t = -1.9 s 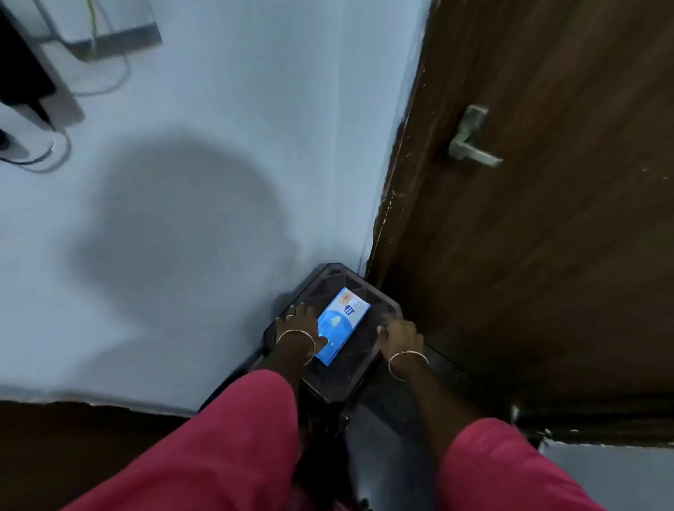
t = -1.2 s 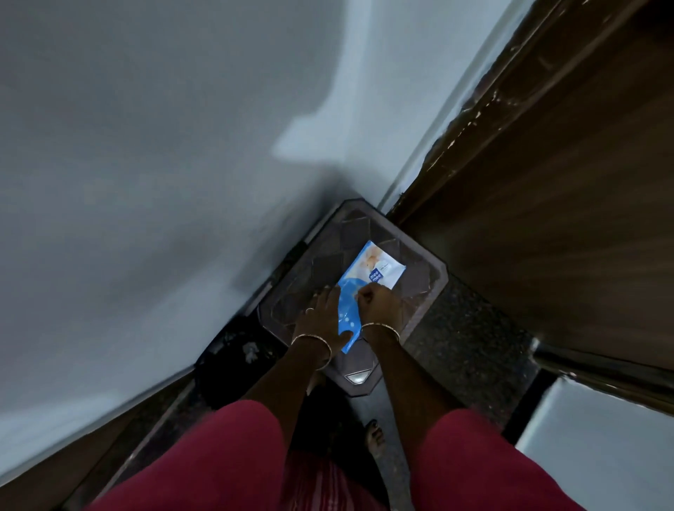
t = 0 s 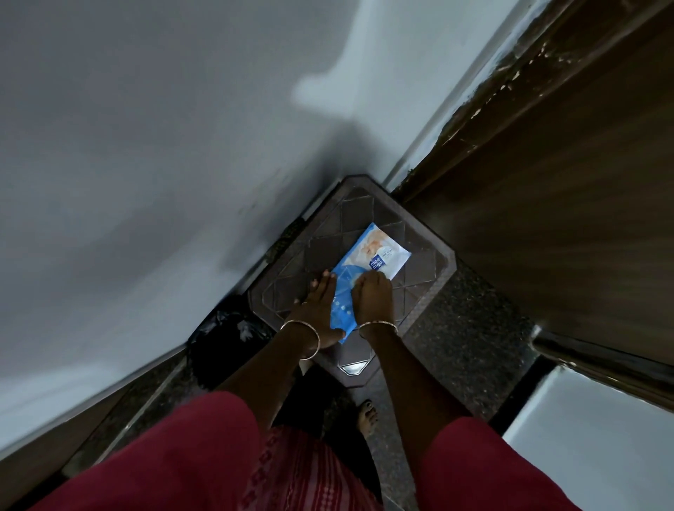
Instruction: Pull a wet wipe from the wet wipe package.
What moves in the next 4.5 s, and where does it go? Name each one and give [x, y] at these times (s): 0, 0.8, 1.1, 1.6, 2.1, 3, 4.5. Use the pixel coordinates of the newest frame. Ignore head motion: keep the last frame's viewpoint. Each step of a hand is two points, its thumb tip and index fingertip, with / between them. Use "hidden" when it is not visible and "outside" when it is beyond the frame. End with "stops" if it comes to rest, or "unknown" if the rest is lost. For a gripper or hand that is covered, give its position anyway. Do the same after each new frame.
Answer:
white wet wipe: hidden [366, 286] [364, 287] [360, 281] [366, 280] [367, 277] [389, 282]
blue and white wet wipe package: [358, 279] [362, 279] [362, 281] [363, 279] [365, 280] [367, 278] [379, 282]
left hand: [343, 334]/[331, 274] [345, 332]/[337, 276] [341, 325]/[337, 275] [348, 286]/[358, 256] [349, 293]/[360, 255] [354, 283]/[352, 276] [363, 288]/[353, 264]
right hand: [360, 277]/[367, 273] [380, 285]/[387, 287] [375, 295]/[377, 298] [370, 278]/[375, 277] [382, 279]/[381, 282] [379, 272]/[380, 274] [416, 282]/[417, 281]

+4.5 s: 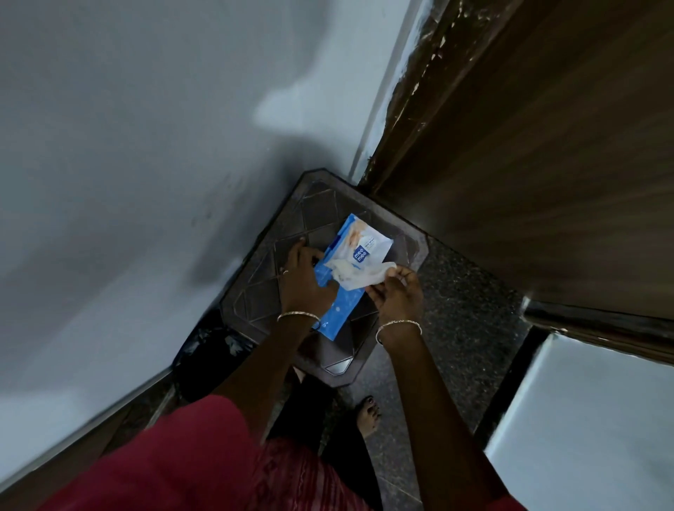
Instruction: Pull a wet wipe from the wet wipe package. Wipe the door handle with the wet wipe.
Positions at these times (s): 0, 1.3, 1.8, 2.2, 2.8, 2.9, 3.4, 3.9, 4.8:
white wet wipe: [359, 274] [397, 277] [387, 261] [383, 270] [438, 273] [456, 273] [494, 291] outside hidden
blue and white wet wipe package: [349, 276] [356, 284] [358, 280] [357, 280] [363, 274] [366, 274] outside stops
left hand: [334, 284]/[321, 261] [342, 278]/[338, 262] [351, 288]/[332, 257] [358, 283]/[337, 259] [358, 270]/[342, 263] [358, 271]/[337, 260] [448, 249]/[448, 272] outside outside
right hand: [387, 270]/[387, 270] [447, 264]/[447, 266] [423, 263]/[423, 254] [418, 271]/[416, 264] [474, 265]/[451, 249] [480, 252]/[457, 240] [529, 242]/[506, 237] outside unknown

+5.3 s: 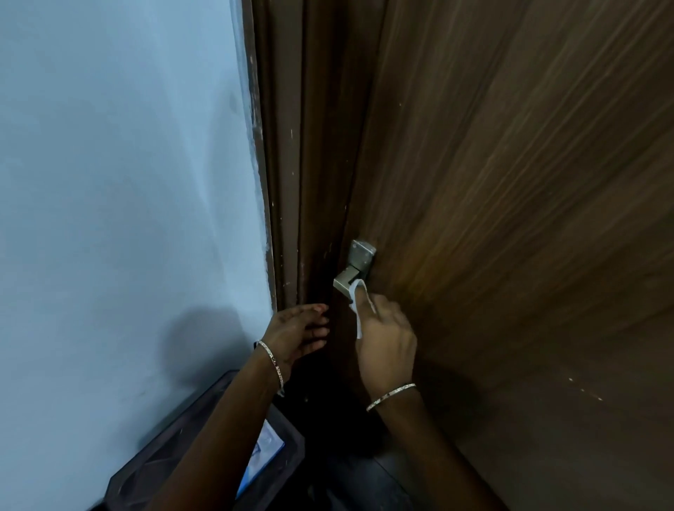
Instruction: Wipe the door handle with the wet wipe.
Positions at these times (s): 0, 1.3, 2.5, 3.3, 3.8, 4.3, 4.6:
white wet wipe: [357, 300] [346, 291] [363, 248] [373, 245] [354, 241] [374, 253] [362, 243]
left hand: [320, 310]/[329, 308] [338, 302]/[346, 308] [364, 271]/[358, 241] [363, 244]/[356, 240] [355, 250]/[346, 248] [370, 261]/[357, 260] [355, 254]/[351, 244]
right hand: [360, 325]/[362, 286] [343, 323]/[350, 276] [360, 259]/[368, 235] [388, 321]/[383, 309] [389, 324]/[382, 313] stops

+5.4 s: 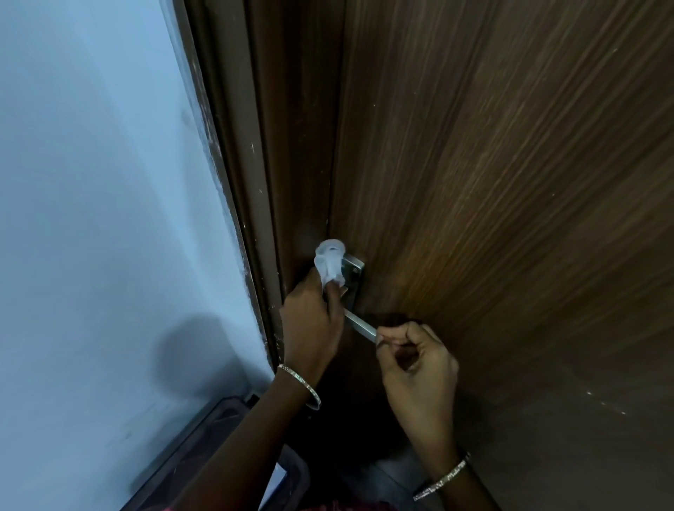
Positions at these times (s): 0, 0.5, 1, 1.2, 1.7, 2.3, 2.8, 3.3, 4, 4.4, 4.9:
white wet wipe: [331, 262] [326, 253] [321, 276] [322, 284] [322, 286] [328, 291] [321, 308] [328, 316] [339, 341] [407, 340] [330, 304]
left hand: [330, 276]/[332, 278] [318, 264]/[337, 290] [314, 278]/[334, 292] [325, 291]/[332, 293] [335, 286]/[333, 292] [349, 286]/[338, 295] [338, 302]/[328, 312] [351, 312]/[343, 322] [356, 342]/[358, 348] [318, 337]/[325, 332] [315, 339]/[322, 331]
right hand: [382, 345]/[377, 336] [381, 344]/[377, 335] [379, 342]/[377, 335] [380, 341]/[376, 334] [378, 342]/[377, 334] [380, 343]/[379, 336] [379, 340]/[380, 335] [380, 337]/[379, 331] [353, 345]/[338, 337] [415, 346]/[427, 312] [335, 328]/[349, 293]

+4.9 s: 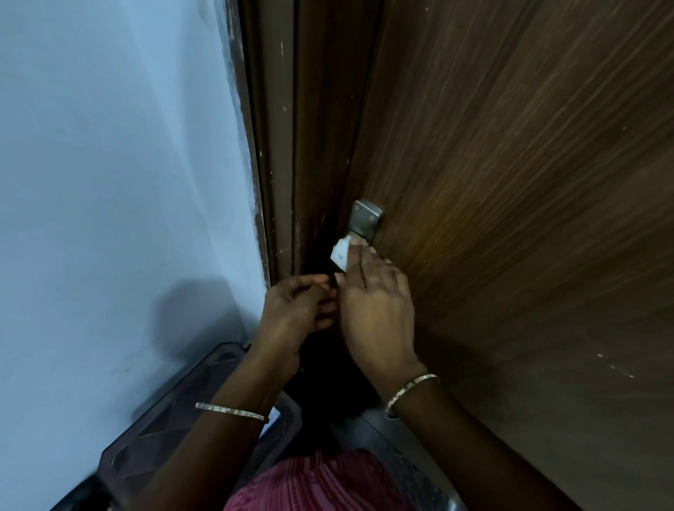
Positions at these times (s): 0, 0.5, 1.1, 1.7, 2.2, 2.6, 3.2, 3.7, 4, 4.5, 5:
white wet wipe: [342, 252] [373, 273] [402, 315] [347, 288] [346, 248] [343, 256] [357, 285] [377, 257] [376, 262] [366, 254] [324, 233]
left hand: [323, 286]/[331, 279] [337, 284]/[343, 271] [341, 293]/[357, 288] [336, 285]/[339, 284] [344, 258]/[340, 248] [335, 259]/[336, 251] [345, 270]/[349, 264] [355, 273]/[360, 259] [360, 274]/[365, 260] [349, 283]/[360, 275] [320, 285]/[337, 278]
right hand: [346, 276]/[363, 242] [384, 294]/[384, 268] [397, 288]/[379, 278] [366, 299]/[358, 289] [390, 298]/[381, 279] [389, 300]/[382, 280] [386, 298]/[380, 279] [389, 312]/[382, 279] [405, 297]/[392, 274] [363, 258]/[365, 249] [328, 249]/[329, 233]

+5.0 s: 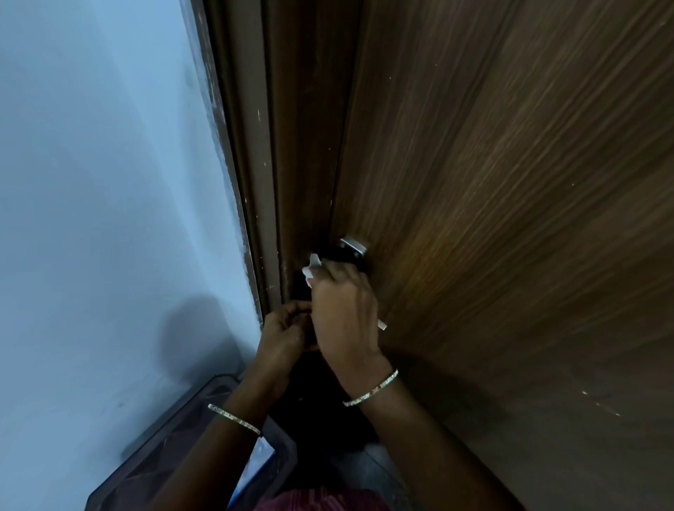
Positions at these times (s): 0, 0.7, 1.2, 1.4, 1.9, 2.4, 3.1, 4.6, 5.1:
white wet wipe: [312, 270] [363, 315] [322, 289] [350, 308] [345, 291] [330, 272] [344, 304] [338, 290] [371, 273]
left hand: [310, 319]/[326, 313] [312, 306]/[322, 299] [314, 307]/[317, 271] [339, 318]/[342, 288] [344, 326]/[342, 279] [324, 269]/[325, 254] [349, 311]/[344, 310] [308, 310]/[317, 302] [316, 296]/[328, 273]
right hand: [316, 285]/[317, 268] [373, 334]/[369, 317] [335, 314]/[332, 285] [360, 341]/[355, 308] [336, 299]/[362, 260] [382, 326]/[382, 310] [383, 335]/[381, 316] [348, 308]/[335, 284] [382, 273]/[380, 255]

